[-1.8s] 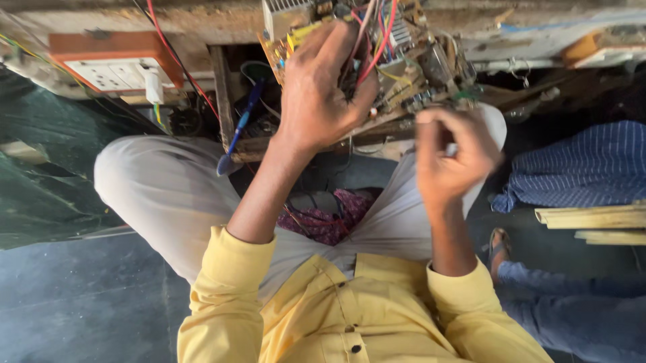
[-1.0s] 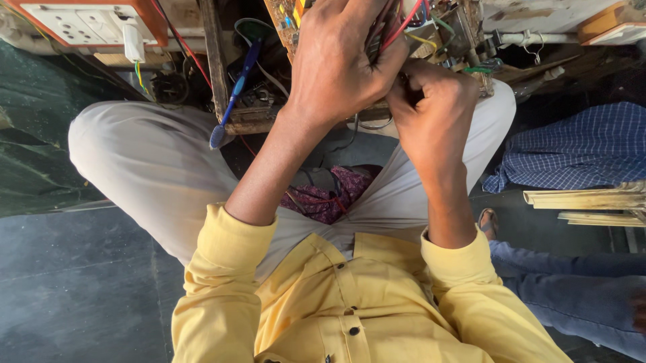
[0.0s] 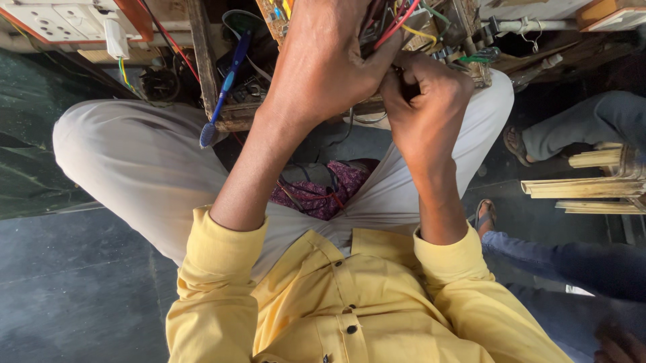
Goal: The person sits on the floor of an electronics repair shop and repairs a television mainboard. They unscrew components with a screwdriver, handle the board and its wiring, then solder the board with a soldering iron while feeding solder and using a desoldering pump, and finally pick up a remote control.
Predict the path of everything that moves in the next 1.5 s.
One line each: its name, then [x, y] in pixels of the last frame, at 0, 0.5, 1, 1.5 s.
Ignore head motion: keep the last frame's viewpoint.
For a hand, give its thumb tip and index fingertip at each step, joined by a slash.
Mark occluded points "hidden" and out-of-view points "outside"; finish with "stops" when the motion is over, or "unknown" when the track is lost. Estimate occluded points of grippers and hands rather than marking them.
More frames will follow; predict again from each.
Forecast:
yellow screwdriver with green handle: [468, 59] [468, 59] [469, 64] [494, 159]
left hand: [397, 34]/[373, 14] [397, 44]/[378, 12] [397, 44]/[381, 5] [409, 37]/[389, 11]
right hand: [392, 68]/[394, 72] [443, 85]/[442, 79] [491, 72]/[506, 65] [549, 219]/[593, 217]

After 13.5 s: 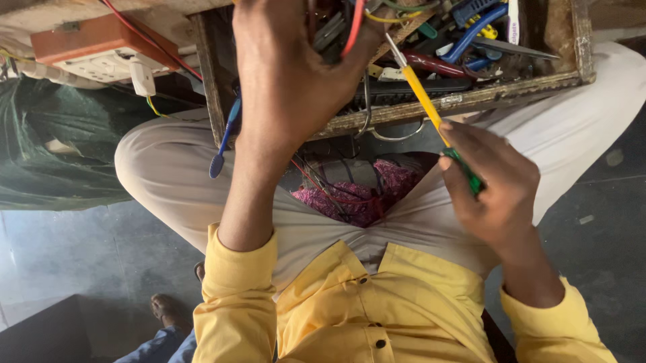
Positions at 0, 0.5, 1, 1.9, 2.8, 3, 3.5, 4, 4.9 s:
television mainboard with wires: [368, 15] [369, 13] [363, 11] [351, 9] stops
yellow screwdriver with green handle: [434, 116] [433, 122] [427, 122] [434, 130] [432, 128] [438, 126] [437, 125] [427, 128] [427, 127]
left hand: [373, 24]/[325, 2] [358, 27]/outside unknown
right hand: [443, 156]/[447, 121] [455, 162]/[448, 125] [463, 147]/[440, 118] [469, 147]/[448, 126] [461, 224]/[491, 194] [508, 204]/[468, 191] [500, 206]/[459, 195] [482, 212]/[450, 193] [469, 211]/[468, 186]

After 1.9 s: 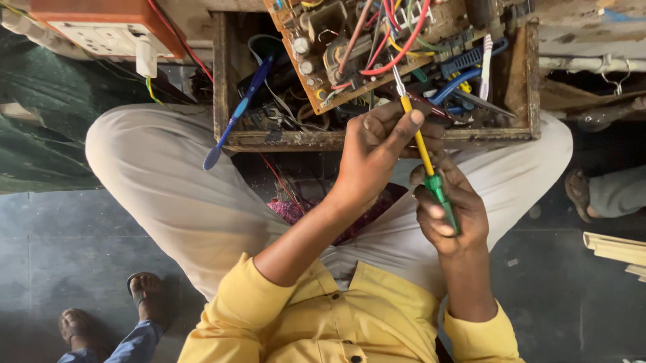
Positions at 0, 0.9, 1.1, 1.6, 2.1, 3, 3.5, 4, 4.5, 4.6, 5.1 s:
yellow screwdriver with green handle: [424, 153] [423, 152] [427, 151] [425, 151] [418, 151] [418, 151] [417, 151] [419, 151] [417, 151] [417, 149] [408, 145]
left hand: [419, 113]/[426, 112] [433, 116]/[417, 123] [422, 118]/[421, 116] [426, 119]/[420, 114] [420, 115]/[416, 110] [424, 116]/[410, 106] [424, 111]/[405, 103] [420, 112]/[406, 102] [418, 117]/[404, 108] [394, 116]/[384, 108] [355, 81]/[350, 25]
right hand: [450, 173]/[432, 153] [441, 237]/[464, 215] [478, 224]/[441, 213] [469, 227]/[432, 217] [457, 229]/[426, 213] [445, 229]/[442, 208] [429, 229]/[447, 207] [446, 205]/[437, 188] [444, 197]/[423, 176] [449, 191]/[418, 177] [412, 184]/[425, 156]

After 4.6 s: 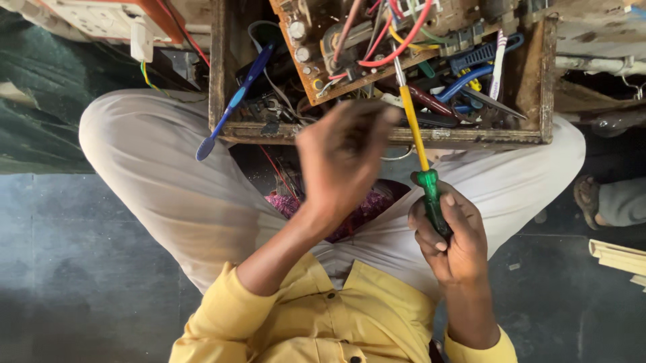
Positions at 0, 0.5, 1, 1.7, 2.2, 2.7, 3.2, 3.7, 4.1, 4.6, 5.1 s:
television mainboard with wires: [378, 26] [374, 23] [376, 16] outside outside outside outside outside outside outside outside
yellow screwdriver with green handle: [419, 146] [408, 142] [409, 141] [399, 132] [392, 141] [393, 134] [395, 134] [394, 135] [390, 139] [400, 144] [534, 110]
left hand: [394, 110]/[384, 101] [351, 70]/[349, 9] [368, 71]/[333, 25] [371, 53]/outside [381, 37]/[382, 9] [380, 39]/[373, 3] [377, 38]/[366, 11] [380, 34]/[369, 7] [387, 38]/outside [379, 40]/[373, 4] [312, 30]/outside
right hand: [450, 192]/[418, 176] [411, 182]/[426, 154] [427, 187]/[424, 159] [409, 170]/[418, 139] [412, 182]/[413, 153] [402, 180]/[413, 147] [405, 174]/[415, 142] [401, 177]/[413, 147] [405, 183]/[412, 154] [433, 175]/[416, 150] [539, 146]/[553, 116]

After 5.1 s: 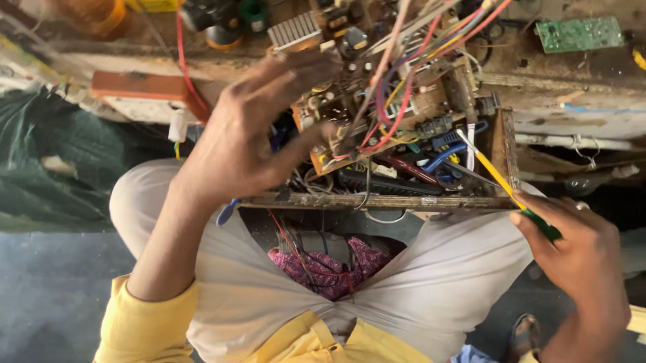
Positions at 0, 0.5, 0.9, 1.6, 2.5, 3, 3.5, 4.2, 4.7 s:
television mainboard with wires: [382, 76] [382, 76] [375, 68] [415, 130] [392, 131] stops
yellow screwdriver with green handle: [505, 186] [453, 152] [444, 159] [444, 159] hidden hidden hidden hidden hidden
left hand: [325, 140]/[330, 74] [296, 137]/[304, 63] [289, 113]/[316, 71] [308, 190]/[327, 108] [286, 107]/[304, 103] [295, 106]/[322, 107] [297, 110]/[318, 110] [305, 124]/[326, 122] [302, 120]/[318, 117]
right hand: [513, 216]/[520, 191] [472, 162]/[472, 139] [478, 123]/[490, 117] [549, 145]/[547, 135] [553, 119]/[549, 127] [546, 84]/[543, 103] [541, 85]/[537, 98] [530, 77]/[527, 91] [534, 81]/[531, 97]

